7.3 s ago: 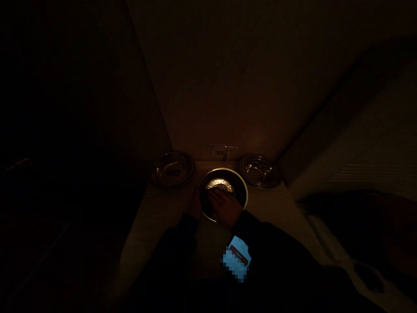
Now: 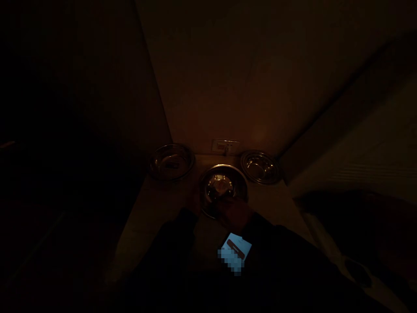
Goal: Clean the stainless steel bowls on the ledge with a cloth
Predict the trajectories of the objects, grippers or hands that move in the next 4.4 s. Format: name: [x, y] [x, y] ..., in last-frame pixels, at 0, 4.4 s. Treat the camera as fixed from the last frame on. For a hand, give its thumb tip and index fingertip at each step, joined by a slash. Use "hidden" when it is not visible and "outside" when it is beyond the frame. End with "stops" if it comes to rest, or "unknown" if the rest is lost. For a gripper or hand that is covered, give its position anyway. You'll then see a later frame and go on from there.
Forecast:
right hand: [218, 216]/[213, 208] [228, 210]/[217, 201]

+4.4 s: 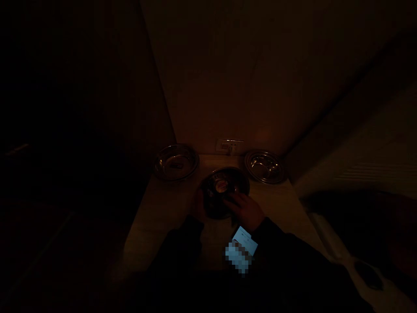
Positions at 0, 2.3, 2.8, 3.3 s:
dark cleaning cloth: [229, 209] [229, 207] [227, 204] [232, 196]

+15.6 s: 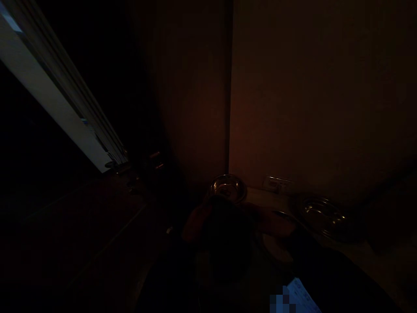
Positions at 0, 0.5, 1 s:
dark cleaning cloth: [228, 235] [221, 218] [234, 220]
left hand: [215, 204]/[218, 204] [213, 190]/[220, 192] [210, 207]/[209, 197]
right hand: [242, 225]/[232, 206] [233, 217]/[230, 211] [244, 201]/[252, 187]

